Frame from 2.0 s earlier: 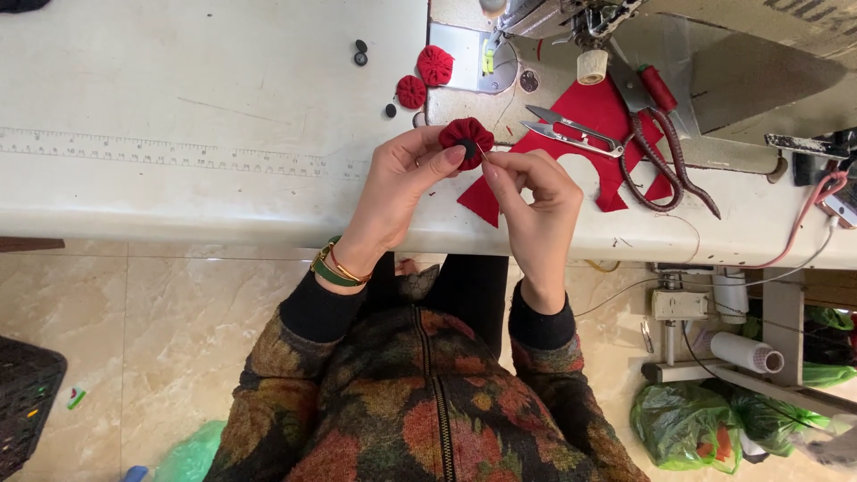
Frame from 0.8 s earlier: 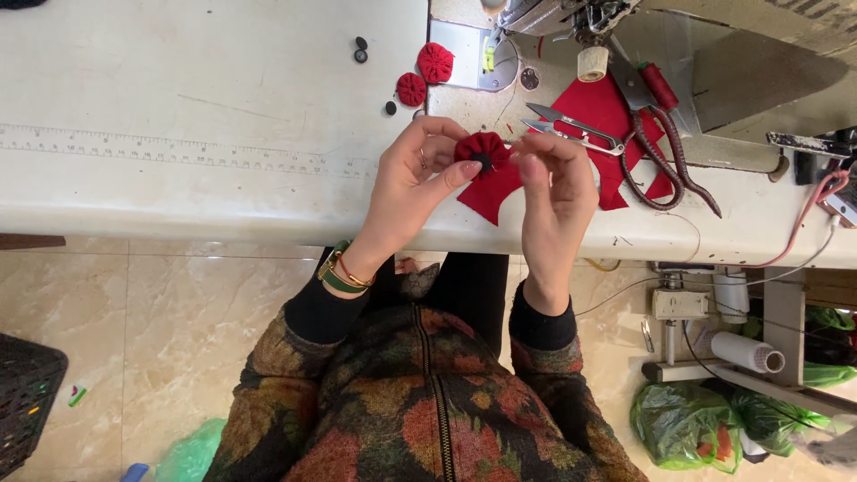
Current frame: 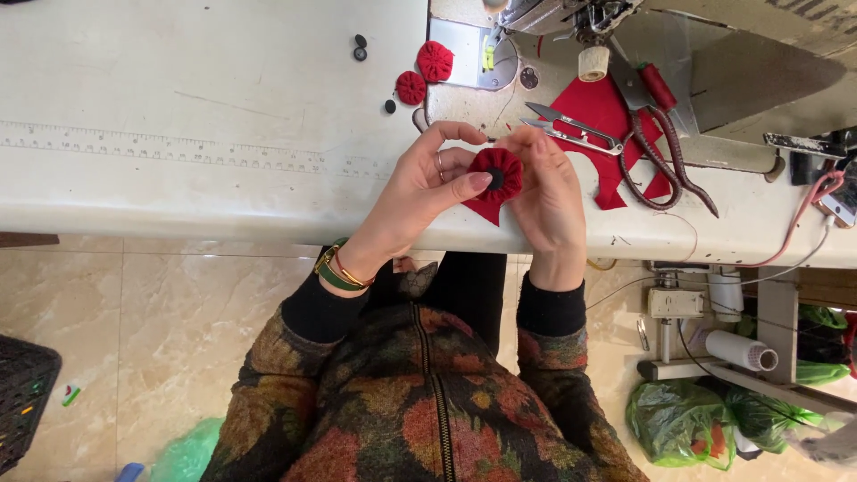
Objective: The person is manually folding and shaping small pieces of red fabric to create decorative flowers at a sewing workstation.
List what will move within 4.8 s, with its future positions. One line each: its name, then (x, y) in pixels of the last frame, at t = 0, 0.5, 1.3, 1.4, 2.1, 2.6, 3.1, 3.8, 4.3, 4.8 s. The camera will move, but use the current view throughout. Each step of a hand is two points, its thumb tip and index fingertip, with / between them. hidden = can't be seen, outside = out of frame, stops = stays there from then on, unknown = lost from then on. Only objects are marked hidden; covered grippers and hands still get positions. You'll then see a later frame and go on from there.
red fabric flower with black button center: (495, 175) (494, 177) (490, 184) (495, 197) (491, 167) (495, 161) (455, 85) (460, 71) stops
left hand: (485, 181)/(480, 141) (487, 177)/(480, 142) (487, 186)/(488, 166) (492, 195)/(496, 175) (479, 182)/(473, 133) (491, 181)/(475, 129) (439, 93)/(437, 55) (456, 79)/(466, 56) (457, 87)/(476, 61) (456, 84)/(470, 65)
right hand: (538, 137)/(518, 137) (580, 126)/(566, 127) (680, 153)/(670, 145) (687, 154)/(676, 146) (506, 167)/(500, 155) (506, 164)/(503, 169) (476, 100)/(465, 101) (470, 78)/(471, 92) (473, 76)/(480, 100) (463, 89)/(465, 60)

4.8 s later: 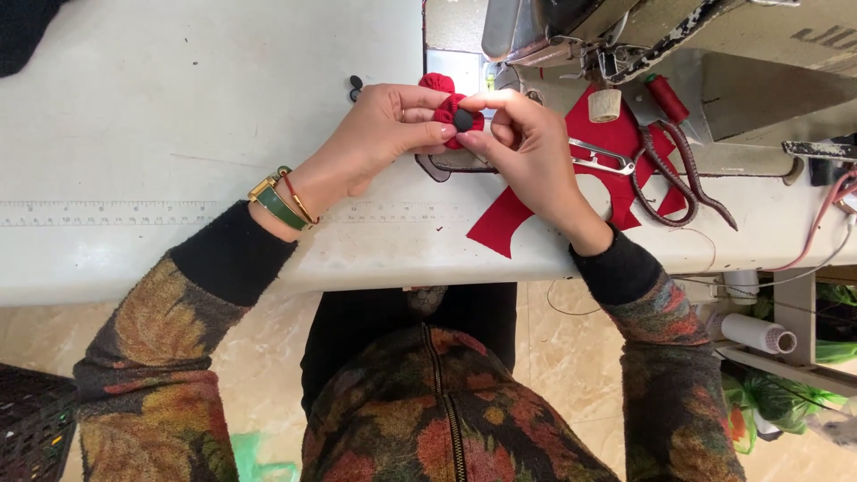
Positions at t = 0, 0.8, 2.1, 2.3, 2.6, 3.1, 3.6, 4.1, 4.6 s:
left hand: (457, 132)/(469, 107) (455, 127)/(463, 124) (453, 126)/(460, 124) (454, 125)/(463, 124) (452, 126)/(463, 122) (454, 131)/(456, 129) (450, 108)/(458, 93) (449, 109)/(448, 94) (447, 110)/(436, 101)
right hand: (464, 133)/(464, 104) (464, 129)/(465, 112) (467, 130)/(468, 111) (468, 130)/(468, 111) (470, 127)/(470, 106) (464, 135)/(465, 119) (501, 100)/(479, 84) (479, 122)/(485, 126) (502, 150)/(502, 124)

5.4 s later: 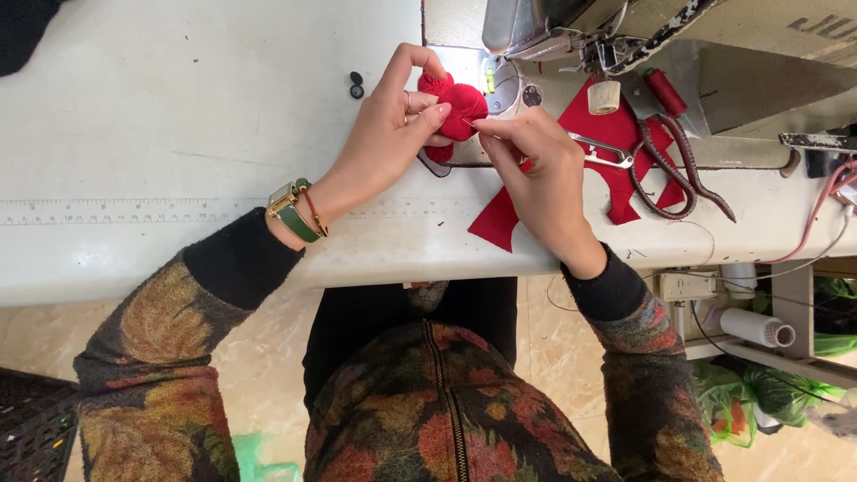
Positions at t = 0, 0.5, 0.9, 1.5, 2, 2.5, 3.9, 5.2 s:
red fabric flower with black button center: (462, 111) (466, 110) (467, 112) (469, 112) (470, 113) (470, 111) (476, 122) (464, 118)
sewing needle with red thread: (470, 122) (471, 121) (473, 123) (473, 124) (474, 125) (477, 122) hidden (488, 173)
left hand: (448, 103)/(441, 88) (458, 118)/(465, 114) (459, 118)/(461, 112) (459, 119)/(459, 112) (461, 118)/(461, 112) (460, 115)/(460, 105) (475, 143)/(468, 132) (457, 124)/(445, 122)
right hand: (487, 134)/(476, 127) (486, 135)/(477, 126) (487, 136)/(477, 131) (486, 134)/(479, 135) (487, 137)/(480, 138) (488, 136)/(479, 127) (474, 128)/(467, 133) (495, 178)/(496, 175)

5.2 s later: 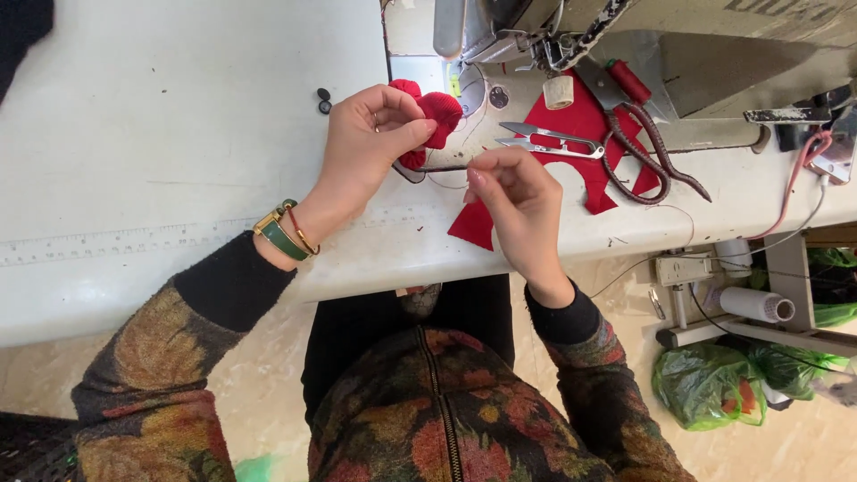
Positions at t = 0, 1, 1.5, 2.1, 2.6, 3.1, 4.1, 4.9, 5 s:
red fabric flower with black button center: (439, 118) (447, 138) (447, 136) (439, 139) stops
sewing needle with red thread: (467, 169) (488, 142) (494, 144) (580, 132) (650, 130) (499, 151) (477, 167) (469, 156) (469, 154)
left hand: (433, 124)/(422, 123) (439, 140)/(456, 128) (455, 157)/(462, 122) (441, 161)/(450, 126) (442, 156)/(453, 132) (442, 162)/(452, 131) stops
right hand: (475, 172)/(475, 169) (497, 140)/(489, 130) (507, 138)/(502, 138) (600, 132)/(592, 131) (665, 133)/(655, 137) (510, 156)/(505, 147) (485, 172)/(485, 167) (475, 157)/(473, 157) (480, 158)/(476, 156)

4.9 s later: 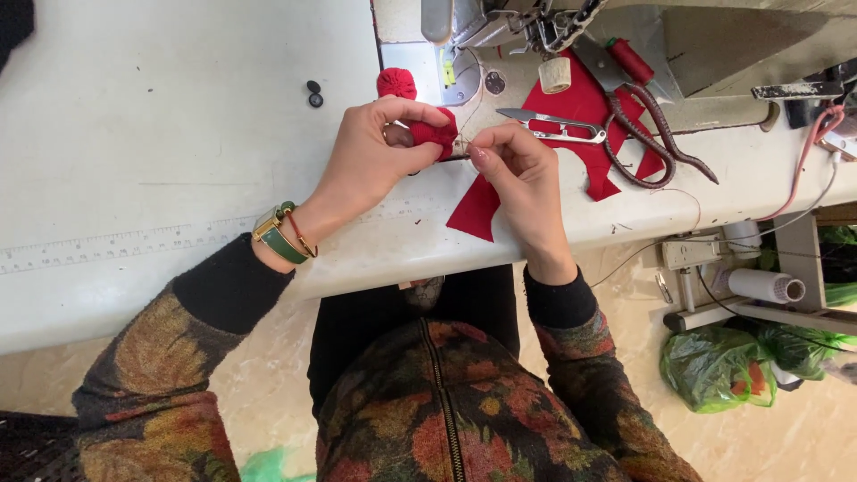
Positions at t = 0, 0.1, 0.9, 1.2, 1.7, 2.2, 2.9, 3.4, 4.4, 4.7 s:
sewing needle with red thread: (463, 145) (463, 143) (457, 141) (457, 146) (503, 131) (549, 125) (659, 117) (588, 125) (453, 140) (454, 140)
right hand: (470, 146)/(467, 145) (475, 146)/(471, 144) (479, 153)/(481, 112) (463, 150)/(462, 148) (516, 131)/(513, 128) (557, 127)/(558, 127) (678, 116)/(672, 125) (674, 123)/(688, 143) (469, 152)/(460, 141) (467, 149)/(460, 140)

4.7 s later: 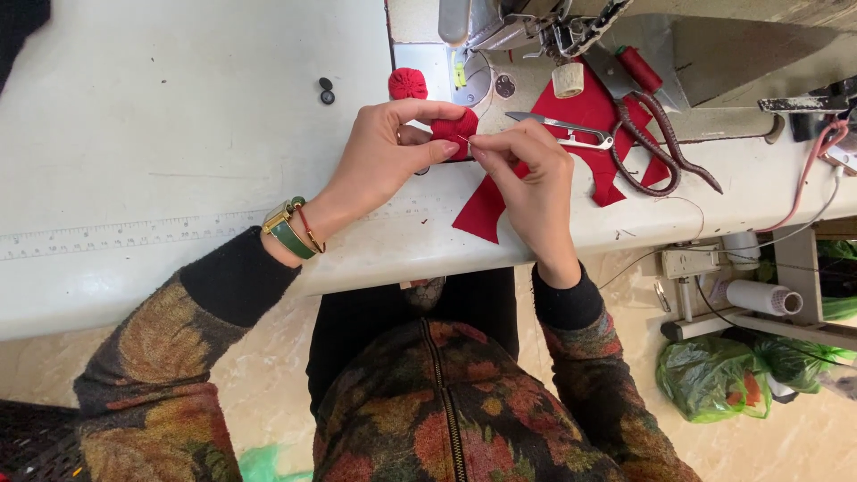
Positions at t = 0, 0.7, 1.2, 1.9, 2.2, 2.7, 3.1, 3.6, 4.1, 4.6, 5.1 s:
sewing needle with red thread: (465, 138) (470, 140) (471, 143) (474, 148) (461, 168) (438, 206) (468, 156) (470, 142) (550, 126) (655, 140) (473, 141)
left hand: (461, 151)/(463, 112) (458, 146)/(468, 111) (462, 145)/(471, 112) (462, 151)/(472, 120) (457, 146)/(469, 118) (447, 137)/(460, 106) (447, 132)/(456, 95) (453, 139)/(463, 101) (450, 135)/(457, 101) stops
right hand: (477, 147)/(471, 138) (484, 148)/(476, 142) (484, 148)/(477, 145) (479, 150)/(483, 138) (465, 151)/(460, 133) (432, 217)/(433, 219) (471, 160)/(490, 132) (472, 145)/(495, 122) (571, 129)/(561, 130) (675, 147)/(669, 140) (483, 148)/(482, 141)

